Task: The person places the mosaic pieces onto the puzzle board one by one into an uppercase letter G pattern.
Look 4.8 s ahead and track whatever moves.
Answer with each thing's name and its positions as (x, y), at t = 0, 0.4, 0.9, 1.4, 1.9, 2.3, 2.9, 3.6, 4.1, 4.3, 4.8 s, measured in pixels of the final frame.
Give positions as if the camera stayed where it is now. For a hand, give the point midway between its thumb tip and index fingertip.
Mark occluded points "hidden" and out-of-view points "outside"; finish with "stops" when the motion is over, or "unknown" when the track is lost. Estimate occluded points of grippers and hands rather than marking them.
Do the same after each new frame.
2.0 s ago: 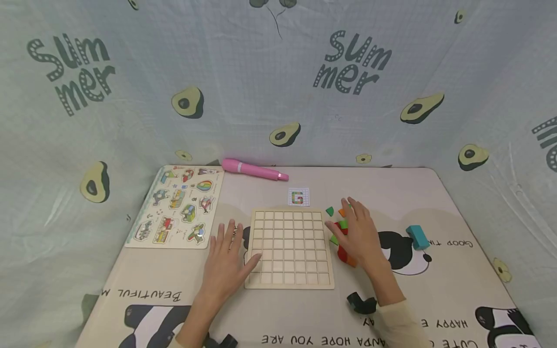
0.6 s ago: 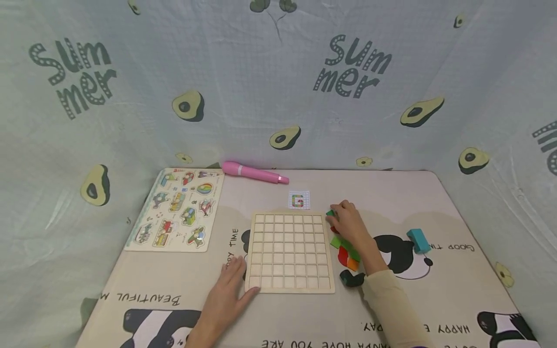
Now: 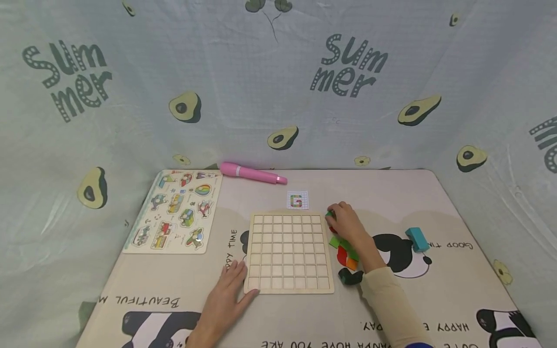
dark green quarter-circle tile: (329, 214) (328, 212) (328, 211) (328, 211) (327, 212) (329, 213) (325, 210) (301, 213) (282, 219) (274, 224) (267, 228)
right hand: (324, 214) (324, 212) (322, 214) (321, 212) (322, 214) (323, 217) (320, 210) (296, 209) (278, 217) (270, 221) (263, 225)

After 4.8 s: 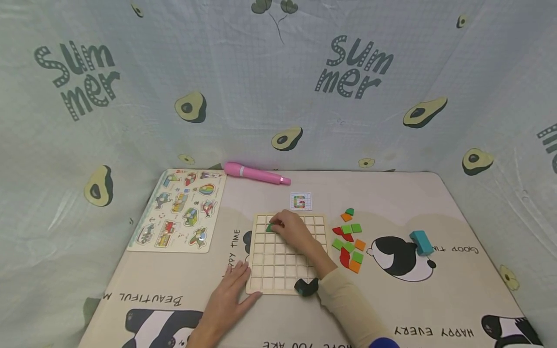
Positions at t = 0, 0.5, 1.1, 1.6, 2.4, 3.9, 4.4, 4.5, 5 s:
light green square tile: (356, 228) (356, 228) (356, 228) (356, 228) hidden (350, 222) (318, 217) (311, 218) (288, 222)
right hand: (266, 226) (266, 226) (278, 219) (300, 214) (334, 216) (348, 220) (315, 216) (309, 217) (286, 221)

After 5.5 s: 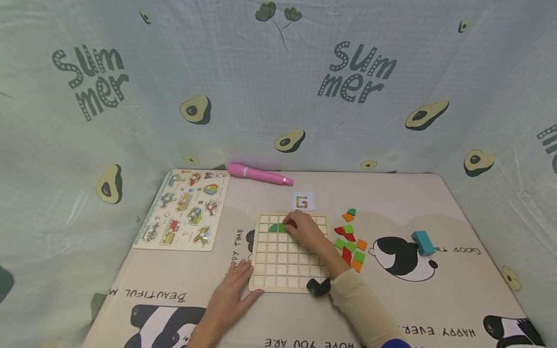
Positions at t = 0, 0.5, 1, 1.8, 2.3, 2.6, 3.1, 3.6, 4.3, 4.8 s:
orange square tile: (348, 217) (348, 217) (348, 217) (348, 217) (349, 217) (347, 216) (347, 217) (337, 216) (308, 221) (294, 227)
right hand: (279, 226) (280, 225) (289, 220) (326, 213) (342, 215) (344, 216) (343, 217) (334, 215) (304, 220) (291, 226)

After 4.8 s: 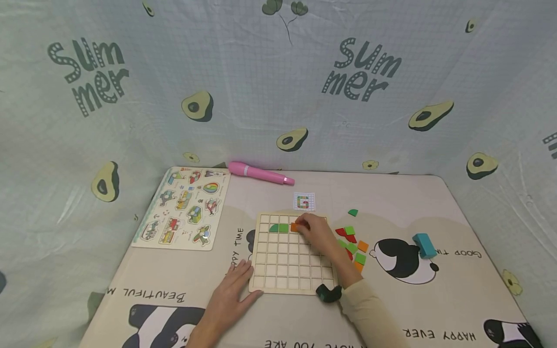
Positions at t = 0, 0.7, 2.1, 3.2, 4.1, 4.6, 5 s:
dark green quarter-circle tile: (353, 213) (353, 213) (355, 211) (348, 212) (317, 221) (304, 228) (302, 229)
right hand: (292, 226) (290, 225) (344, 207) (345, 211) (313, 221) (301, 226) (299, 229)

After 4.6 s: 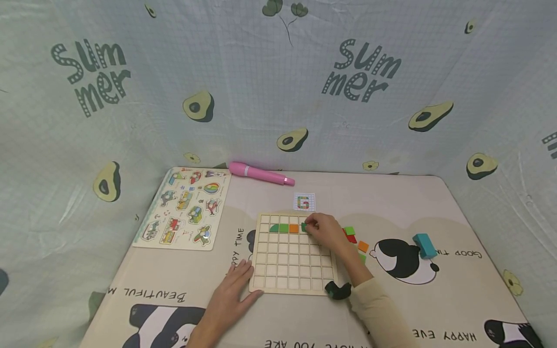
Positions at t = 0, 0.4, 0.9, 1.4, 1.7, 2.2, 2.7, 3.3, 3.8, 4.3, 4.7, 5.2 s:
light green square tile: (350, 231) (350, 231) (350, 231) (350, 231) hidden hidden hidden (349, 231) (346, 228) (324, 226) (306, 229) (286, 233)
right hand: (302, 225) (299, 229) (298, 229) (306, 222) (313, 220) (328, 221) (343, 225) (347, 231) (345, 226) (323, 224) (305, 227) (285, 232)

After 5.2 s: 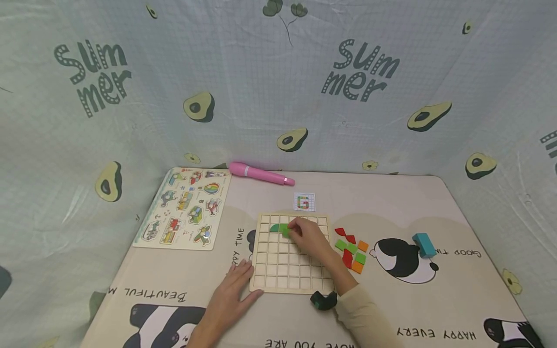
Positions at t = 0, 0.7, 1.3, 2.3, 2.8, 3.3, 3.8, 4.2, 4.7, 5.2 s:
light green square tile: (285, 232) (274, 236) stops
orange square tile: (364, 245) (364, 245) (364, 245) (364, 245) (364, 245) (364, 245) (362, 245) (363, 242) (344, 233) (320, 231)
right hand: (285, 230) (271, 235) (276, 232) (318, 222) (337, 228) (354, 238) (358, 246) (358, 241) (340, 233) (316, 231)

